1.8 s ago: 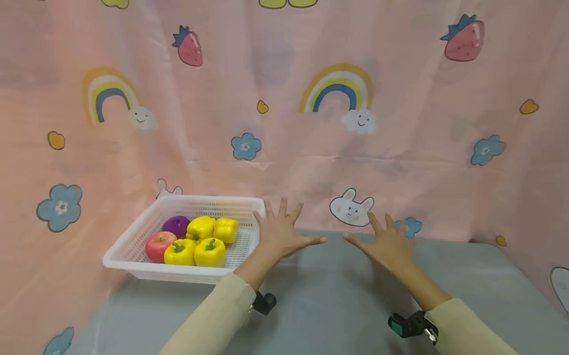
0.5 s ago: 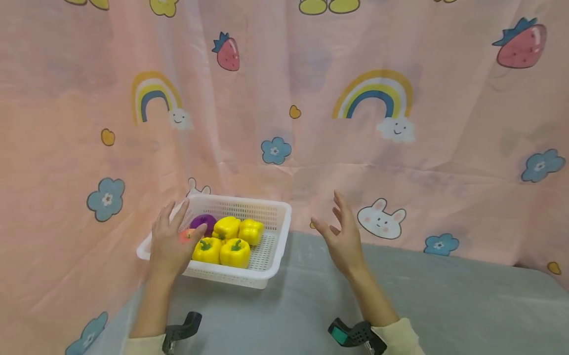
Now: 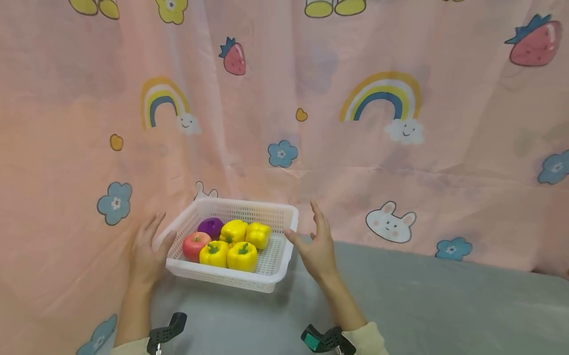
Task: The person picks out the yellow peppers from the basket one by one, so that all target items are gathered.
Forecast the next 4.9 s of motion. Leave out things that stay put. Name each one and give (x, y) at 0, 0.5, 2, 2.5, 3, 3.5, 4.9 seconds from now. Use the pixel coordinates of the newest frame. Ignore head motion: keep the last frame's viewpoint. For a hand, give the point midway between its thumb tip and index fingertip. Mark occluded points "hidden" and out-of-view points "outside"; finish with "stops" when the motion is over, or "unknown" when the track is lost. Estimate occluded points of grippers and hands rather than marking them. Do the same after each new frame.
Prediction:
white plastic basket: (229, 245) (230, 244) (242, 234) (276, 231) (314, 235) (355, 249) (374, 257)
yellow bell pepper: (242, 257) (242, 257) (257, 248) (289, 247) (331, 253) (371, 266) (389, 273)
yellow bell pepper: (214, 254) (214, 254) (227, 246) (258, 242) (297, 248) (336, 263) (354, 268)
left hand: (180, 221) (177, 228) (184, 225) (218, 222) (256, 230) (294, 251) (309, 230)
right hand: (307, 214) (296, 234) (313, 233) (350, 229) (395, 235) (436, 246) (455, 259)

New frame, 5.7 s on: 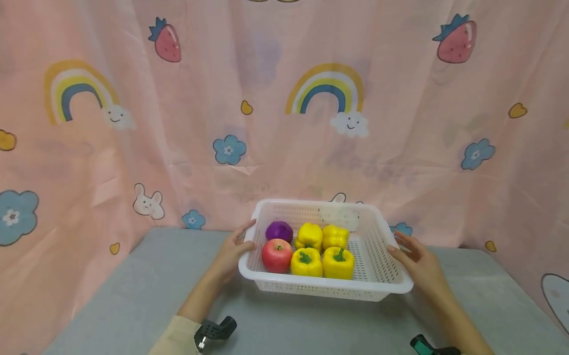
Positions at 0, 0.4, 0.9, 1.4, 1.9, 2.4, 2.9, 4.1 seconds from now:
yellow bell pepper: (338, 263) (338, 263) (338, 263) (338, 263) (338, 263) (338, 263) (337, 262) (344, 239)
right hand: (398, 237) (383, 226) (359, 220) (346, 238) (340, 248) (338, 258) (336, 260) (351, 230)

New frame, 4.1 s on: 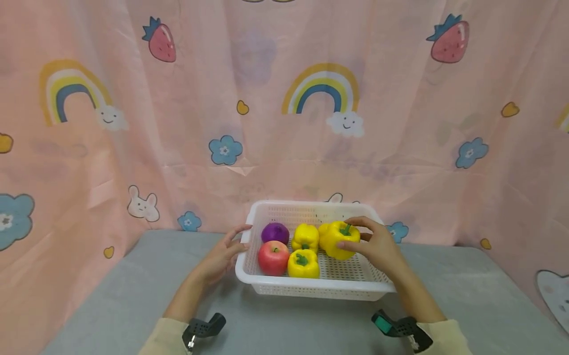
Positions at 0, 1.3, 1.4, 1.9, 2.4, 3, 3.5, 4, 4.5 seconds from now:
yellow bell pepper: (340, 241) (383, 219) (385, 219) (394, 216) (404, 217) (407, 220) (406, 226) (404, 233) (401, 238)
right hand: (348, 231) (392, 211) (395, 210) (405, 207) (414, 208) (418, 209) (417, 217) (413, 223) (408, 229)

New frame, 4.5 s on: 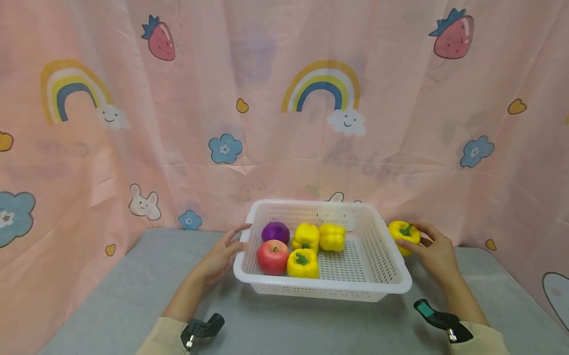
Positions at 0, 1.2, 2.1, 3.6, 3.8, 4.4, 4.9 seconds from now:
right hand: (410, 229) (409, 238) (410, 235) (419, 218) (420, 213) (399, 206) (364, 216)

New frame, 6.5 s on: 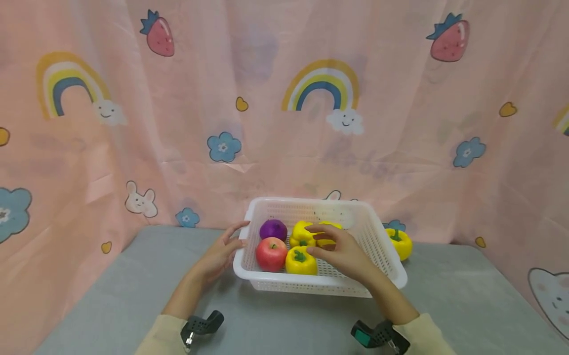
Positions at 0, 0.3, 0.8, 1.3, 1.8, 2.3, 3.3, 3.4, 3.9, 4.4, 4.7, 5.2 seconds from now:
yellow bell pepper: (301, 261) (301, 261) (301, 261) (301, 260) (303, 260) (305, 257) (312, 236) (314, 234) (331, 229) (366, 226) (384, 223) (411, 220)
right hand: (315, 239) (308, 243) (304, 251) (305, 255) (306, 254) (308, 248) (323, 222) (325, 219) (342, 215) (377, 215) (397, 212) (427, 207)

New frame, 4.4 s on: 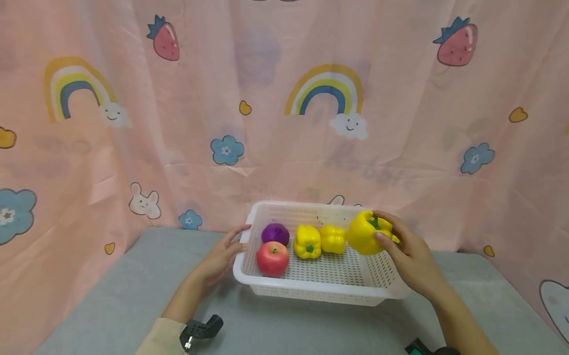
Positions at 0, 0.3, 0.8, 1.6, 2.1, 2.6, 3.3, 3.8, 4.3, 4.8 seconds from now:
yellow bell pepper: (369, 233) (388, 230) (416, 227) (433, 229) (437, 236) (438, 245) (434, 256) stops
right hand: (380, 222) (401, 219) (432, 213) (447, 218) (450, 225) (449, 233) (445, 243) stops

